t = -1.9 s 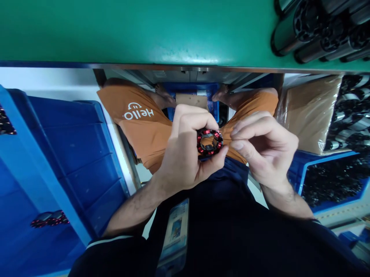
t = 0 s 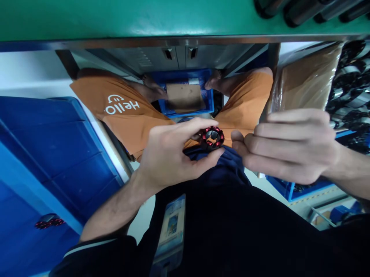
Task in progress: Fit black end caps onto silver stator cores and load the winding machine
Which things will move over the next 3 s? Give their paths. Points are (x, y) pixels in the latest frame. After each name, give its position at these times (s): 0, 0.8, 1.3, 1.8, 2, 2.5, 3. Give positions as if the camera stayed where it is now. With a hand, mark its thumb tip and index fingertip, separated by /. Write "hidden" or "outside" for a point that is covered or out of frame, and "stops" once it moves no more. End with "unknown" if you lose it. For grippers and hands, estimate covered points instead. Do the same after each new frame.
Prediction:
stator with red windings: (212, 138) (216, 137) (215, 138) (167, 115) hidden hidden hidden
left hand: (222, 150)/(227, 128) (215, 142)/(226, 144) (219, 144)/(226, 141) (184, 122)/(175, 106) unknown
right hand: (220, 134)/(254, 133) (244, 143)/(238, 147) (256, 146)/(243, 140) (248, 125)/(252, 132) (225, 133)/(218, 136) (202, 170)/(195, 166) unknown

